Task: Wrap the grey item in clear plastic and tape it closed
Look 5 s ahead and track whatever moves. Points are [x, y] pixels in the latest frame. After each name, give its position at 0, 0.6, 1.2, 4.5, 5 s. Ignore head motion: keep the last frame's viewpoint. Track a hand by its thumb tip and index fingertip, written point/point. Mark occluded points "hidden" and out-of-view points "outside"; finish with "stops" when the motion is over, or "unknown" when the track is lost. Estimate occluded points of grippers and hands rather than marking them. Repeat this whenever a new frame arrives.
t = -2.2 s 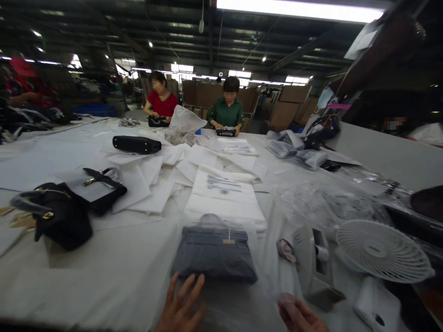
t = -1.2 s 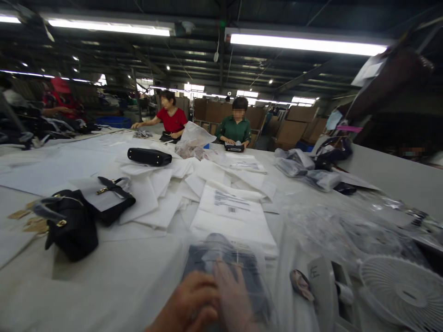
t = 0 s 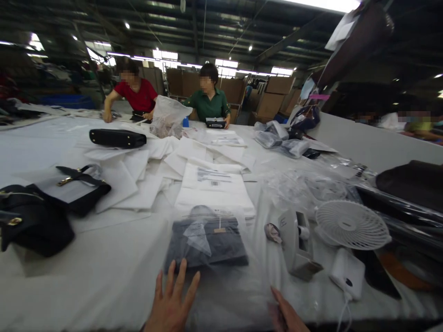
grey handbag in clear plastic bag: [207, 243] [207, 243] [205, 264] hidden hidden
small translucent plastic packet: [198, 238] [198, 238] [196, 251] hidden hidden
left hand: [183, 297]/[199, 276] [125, 306]/[139, 288] [153, 304]/[159, 299] unknown

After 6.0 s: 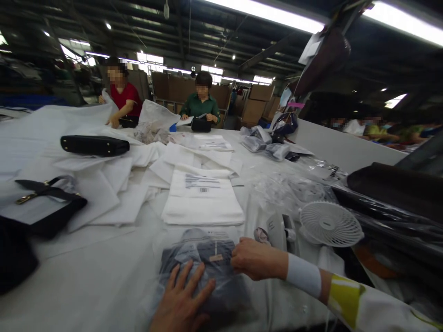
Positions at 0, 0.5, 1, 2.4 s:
grey handbag in clear plastic bag: [202, 275] [204, 270] [197, 265] [192, 262]
left hand: [196, 307]/[217, 280] [196, 306]/[216, 278] [159, 280]/[143, 262] [154, 282]/[151, 279]
right hand: [238, 269]/[242, 273] [230, 249]/[229, 234] [204, 264]/[204, 249] [201, 263]/[201, 249]

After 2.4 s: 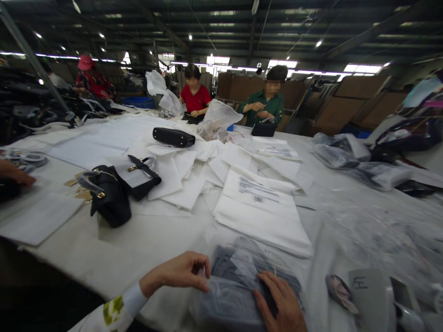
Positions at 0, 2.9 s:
grey handbag in clear plastic bag: [249, 286] [257, 295]
left hand: [211, 286]/[207, 280] [211, 307]/[236, 299]
right hand: [257, 291]/[258, 274] outside

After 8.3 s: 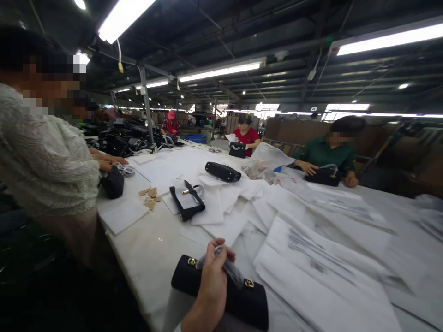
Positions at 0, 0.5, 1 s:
black handbag with gold rings and wrapped handle: [220, 293] outside outside
left hand: [229, 246]/[223, 241] [218, 272]/[217, 264] outside/[212, 277]

